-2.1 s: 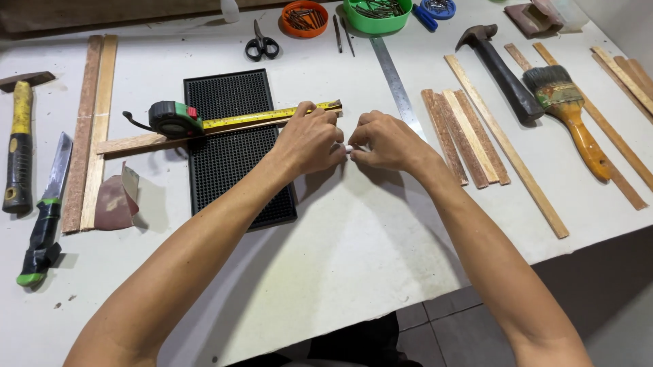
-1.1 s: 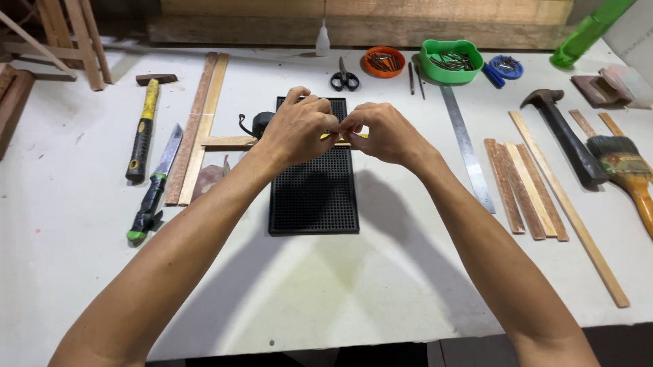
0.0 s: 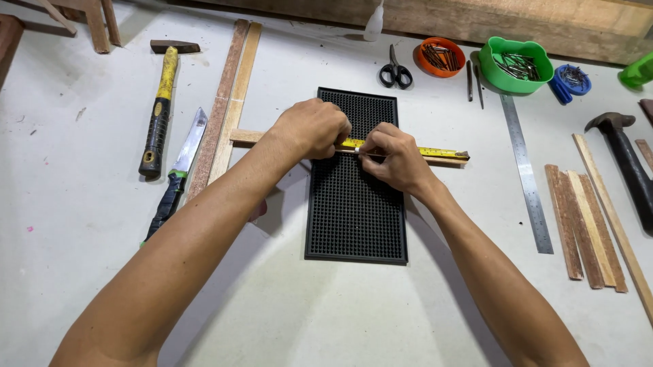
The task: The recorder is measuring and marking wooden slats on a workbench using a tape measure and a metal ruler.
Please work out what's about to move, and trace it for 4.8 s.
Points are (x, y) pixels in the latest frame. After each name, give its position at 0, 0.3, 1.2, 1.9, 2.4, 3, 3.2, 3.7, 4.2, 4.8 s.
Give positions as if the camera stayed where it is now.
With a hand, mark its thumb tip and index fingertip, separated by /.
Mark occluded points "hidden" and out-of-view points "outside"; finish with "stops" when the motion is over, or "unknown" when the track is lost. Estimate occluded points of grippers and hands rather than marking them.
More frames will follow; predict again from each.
small white chalk piece: (357, 151) (358, 150) (357, 150) (373, 145) (362, 148) (358, 145) (357, 151) (363, 163) (348, 164) (348, 164)
left hand: (328, 148)/(338, 142) (329, 149)/(338, 143) (330, 149)/(337, 144) (330, 149)/(340, 143) (327, 149)/(340, 143) (328, 147)/(339, 143) (327, 148)/(338, 145) (329, 149)/(340, 146) (329, 146)/(336, 134) (344, 162)/(335, 135)
right hand: (363, 157)/(366, 154) (363, 159)/(366, 155) (360, 156)/(365, 151) (373, 146)/(378, 146) (365, 155)/(368, 149) (357, 152)/(363, 148) (358, 156)/(362, 153) (372, 159)/(368, 150) (378, 145)/(375, 132) (388, 149)/(391, 140)

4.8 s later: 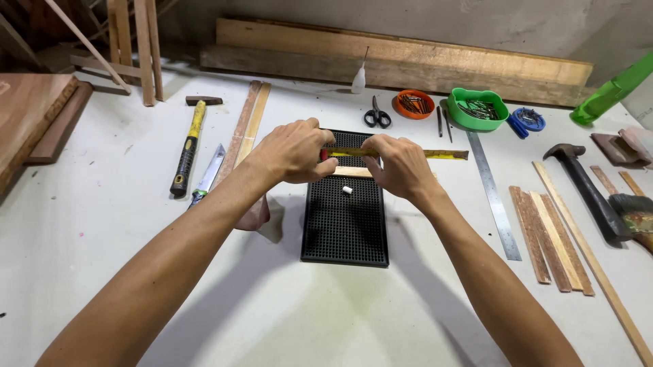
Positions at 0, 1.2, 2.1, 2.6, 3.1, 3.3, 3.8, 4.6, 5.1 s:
green and black tape measure: (319, 154) (209, 167) (190, 171) (131, 156) (119, 148) (118, 152) (117, 160) stops
light wooden slat: (345, 171) (345, 171) (345, 171) (345, 171) (345, 171) (345, 171) (345, 171) (345, 171) (331, 169)
left hand: (331, 165)/(324, 148) (203, 175)/(207, 168) (181, 175)/(178, 129) (113, 162)/(102, 117) (114, 153)/(92, 107) (116, 156)/(94, 115) (181, 156)/(176, 153) (323, 193)/(324, 183) (310, 164)/(310, 165)
right hand: (366, 158)/(368, 150) (289, 159)/(300, 162) (193, 164)/(188, 158) (160, 169)/(120, 137) (144, 157)/(118, 133) (141, 158)/(116, 137) (230, 150)/(222, 142) (357, 191)/(354, 181) (352, 172)/(353, 170)

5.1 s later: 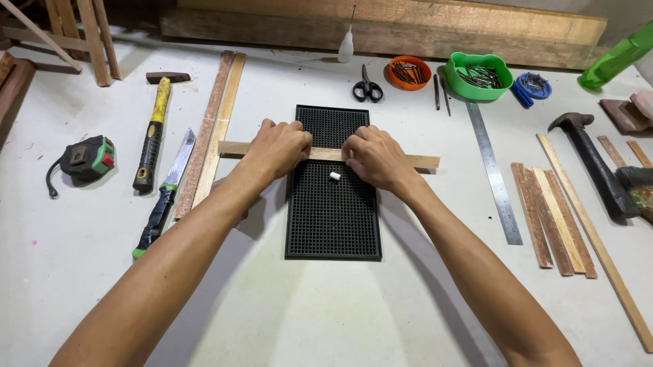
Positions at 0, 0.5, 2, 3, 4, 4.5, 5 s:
steel ruler: hidden hidden (532, 155) (572, 139) (370, 131) (312, 153) (314, 165)
left hand: (303, 152)/(303, 153) (311, 151)/(310, 147) (492, 140)/(488, 143) (525, 120)/(518, 129) (345, 133)/(350, 132) (307, 159)/(313, 147) (314, 168)/(313, 152)
right hand: (350, 159)/(351, 157) (355, 165)/(354, 153) (507, 165)/(514, 169) (536, 156)/(539, 154) (367, 130)/(373, 118) (325, 145)/(331, 120) (326, 154)/(326, 147)

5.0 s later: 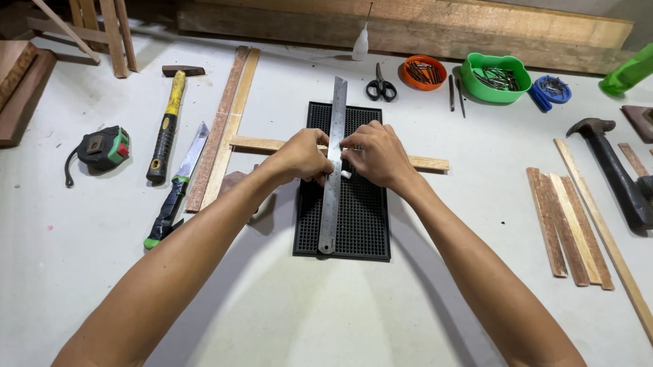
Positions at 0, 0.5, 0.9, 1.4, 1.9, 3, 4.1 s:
small white chalk piece: (346, 174) (346, 174) (346, 174) (346, 174) (346, 174) (352, 154) (359, 157)
left hand: (331, 169)/(331, 152) (327, 172)/(328, 142) (332, 160)/(326, 135) (334, 160)/(326, 129) (335, 168)/(324, 146) (339, 178)/(338, 144) (337, 177)/(338, 142)
right hand: (344, 154)/(344, 147) (348, 155)/(347, 149) (347, 156)/(342, 147) (349, 156)/(344, 148) (345, 163)/(345, 149) (353, 156)/(353, 151) (361, 156)/(359, 154)

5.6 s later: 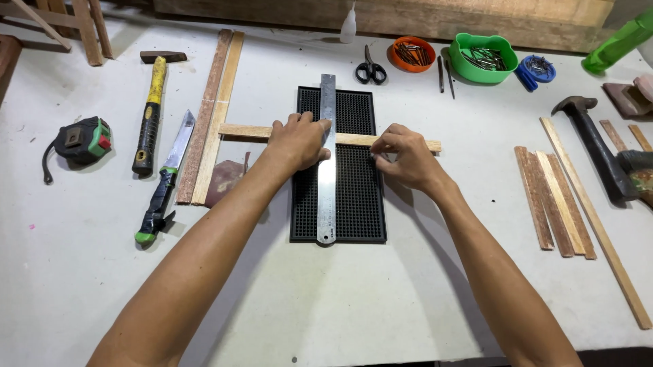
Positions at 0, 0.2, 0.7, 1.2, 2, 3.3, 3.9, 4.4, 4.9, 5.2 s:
light wooden slat: (338, 139) (338, 139) (338, 139) (338, 139) (338, 139) (358, 104) (303, 90) (183, 120) (186, 101) (190, 101)
steel ruler: (328, 158) (325, 157) (322, 157) (324, 158) (362, 193) (350, 196) stops
left hand: (328, 157)/(328, 124) (328, 157)/(326, 124) (332, 159)/(307, 154) (330, 168)/(314, 157) (348, 218)/(352, 189) (324, 119)/(318, 116) (284, 140)/(276, 127) (177, 141)/(166, 121) (177, 112)/(173, 100) (182, 112)/(177, 100)
right hand: (378, 157)/(375, 155) (386, 163)/(384, 160) (343, 145)/(342, 138) (342, 154)/(337, 136) (385, 206)/(386, 186) (403, 106)/(403, 98) (327, 95)/(320, 72) (217, 108)/(194, 79) (209, 88)/(185, 65) (210, 86)/(191, 68)

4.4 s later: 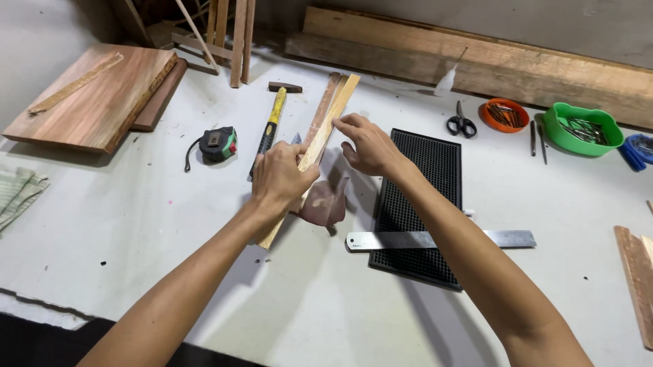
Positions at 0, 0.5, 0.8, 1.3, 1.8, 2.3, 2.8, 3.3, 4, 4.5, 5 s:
light wooden slat: (314, 151) (311, 134) (312, 135) (314, 134) (314, 136) (318, 138) (318, 138) (318, 138) hidden hidden hidden
left hand: (314, 167)/(307, 150) (309, 143)/(307, 132) (310, 144)/(308, 133) (312, 146)/(310, 137) (312, 144)/(311, 136) (305, 149)/(293, 150) (379, 165)/(380, 140) (498, 208)/(508, 183) outside outside outside
right hand: (346, 146)/(334, 120) (335, 128)/(321, 107) (333, 126)/(322, 110) (333, 127)/(323, 112) (327, 128)/(324, 112) (338, 135)/(345, 134) (419, 177)/(423, 146) (542, 229)/(551, 198) outside outside outside

